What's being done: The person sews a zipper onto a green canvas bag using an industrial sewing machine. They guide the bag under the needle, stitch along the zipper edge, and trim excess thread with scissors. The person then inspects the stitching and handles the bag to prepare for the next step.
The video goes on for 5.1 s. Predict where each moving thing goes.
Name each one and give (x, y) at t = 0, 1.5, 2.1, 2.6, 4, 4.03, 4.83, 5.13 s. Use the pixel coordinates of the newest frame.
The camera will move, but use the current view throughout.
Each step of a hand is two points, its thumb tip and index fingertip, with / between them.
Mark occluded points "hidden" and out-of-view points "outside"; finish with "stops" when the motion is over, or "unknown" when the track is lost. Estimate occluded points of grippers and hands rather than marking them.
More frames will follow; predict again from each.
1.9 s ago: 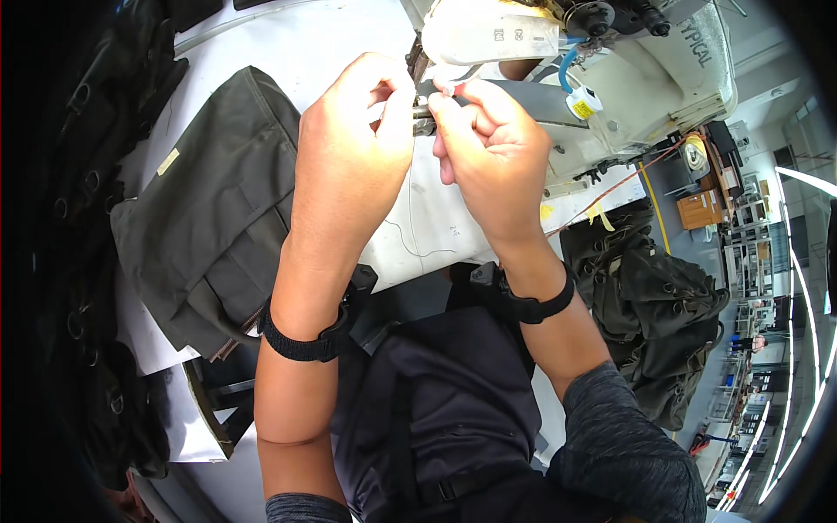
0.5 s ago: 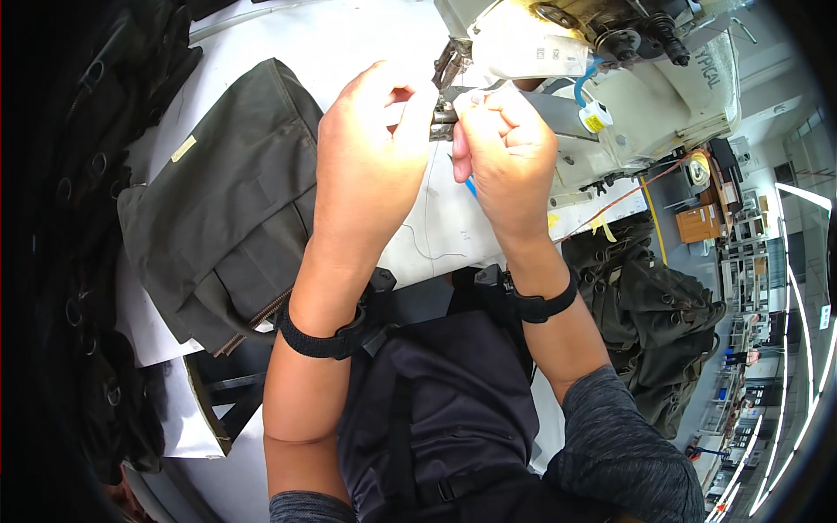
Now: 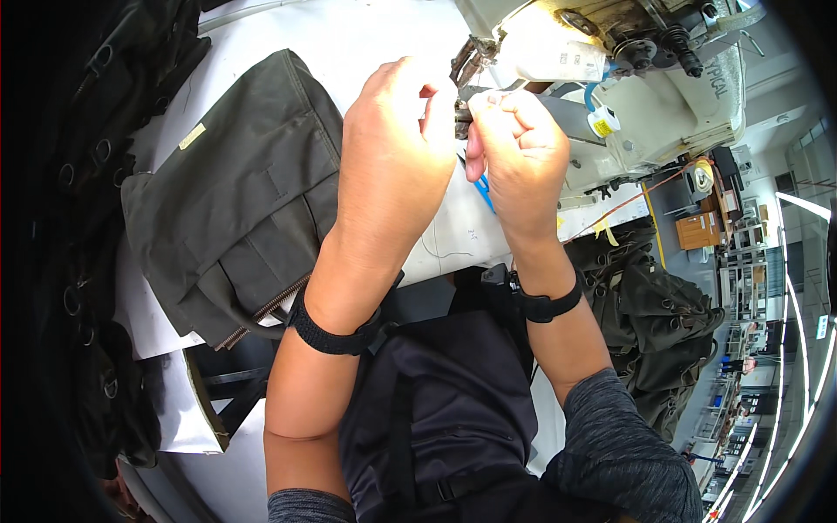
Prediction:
thin dark sewing thread: (463, 97) (467, 80) (468, 79) (466, 80) (456, 96) (457, 97) (451, 126) (447, 159)
left hand: (439, 94)/(437, 88) (445, 93)/(447, 85) (443, 91)/(443, 84) (445, 88)/(445, 84) (442, 101)/(438, 95) (442, 105)/(440, 99) (437, 135)/(437, 132) (430, 173)/(428, 161)
right hand: (478, 105)/(475, 122) (462, 107)/(475, 121) (469, 106)/(477, 116) (464, 104)/(477, 114) (477, 112)/(464, 120) (479, 113)/(463, 119) (477, 127)/(457, 141) (460, 155)/(448, 172)

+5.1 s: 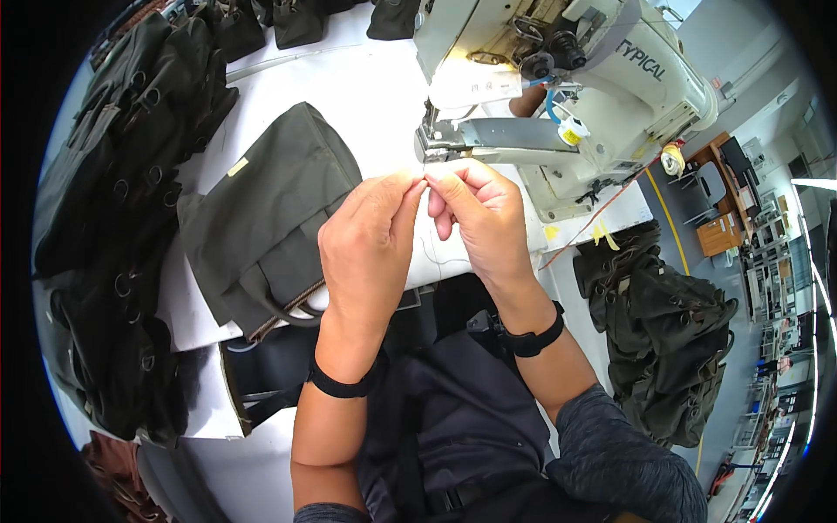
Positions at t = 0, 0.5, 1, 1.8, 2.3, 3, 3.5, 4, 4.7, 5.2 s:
thin dark sewing thread: (426, 177) (440, 163) (468, 134) (470, 129) (470, 129) (469, 130) (452, 130) (448, 127) (444, 128) hidden
left hand: (413, 187)/(411, 179) (405, 153)/(399, 146) (427, 137)/(425, 132) (432, 133)/(428, 125) (431, 131)/(429, 125) (432, 132)/(430, 126) (434, 134)/(432, 131) (430, 134)/(430, 130) (421, 131)/(426, 124) (390, 160)/(377, 135)
right hand: (436, 173)/(431, 187) (455, 167)/(449, 177) (481, 142)/(474, 142) (479, 136)/(474, 134) (478, 136)/(473, 135) (472, 139)/(473, 134) (456, 137)/(459, 127) (454, 135)/(453, 138) (454, 138)/(454, 139) (512, 169)/(506, 174)

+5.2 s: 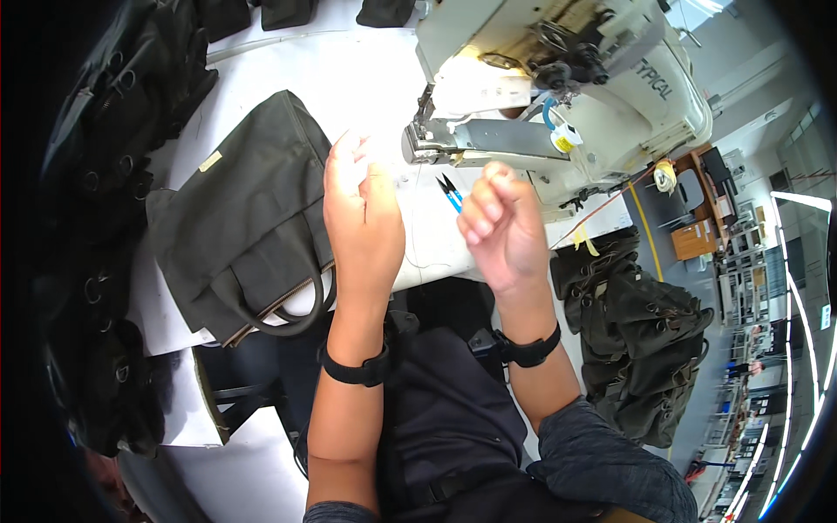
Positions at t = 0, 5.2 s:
left hand: (374, 160)/(361, 132) (340, 126)/(347, 126)

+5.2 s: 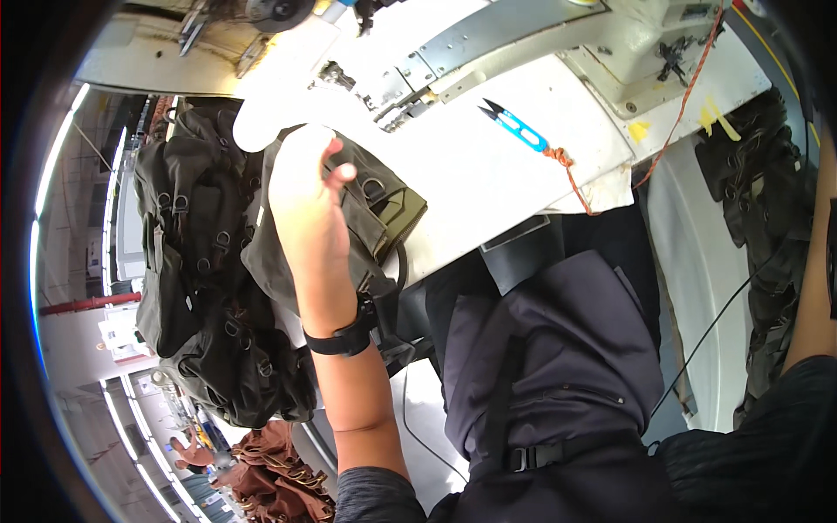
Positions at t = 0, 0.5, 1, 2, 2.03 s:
thin dark sewing thread: hidden (360, 113) (371, 132) (357, 67) (359, 68)
left hand: (313, 141)/(322, 133) (338, 117)/(355, 117) (372, 142)/(378, 145) (316, 71)/(311, 79) (318, 72)/(311, 79)

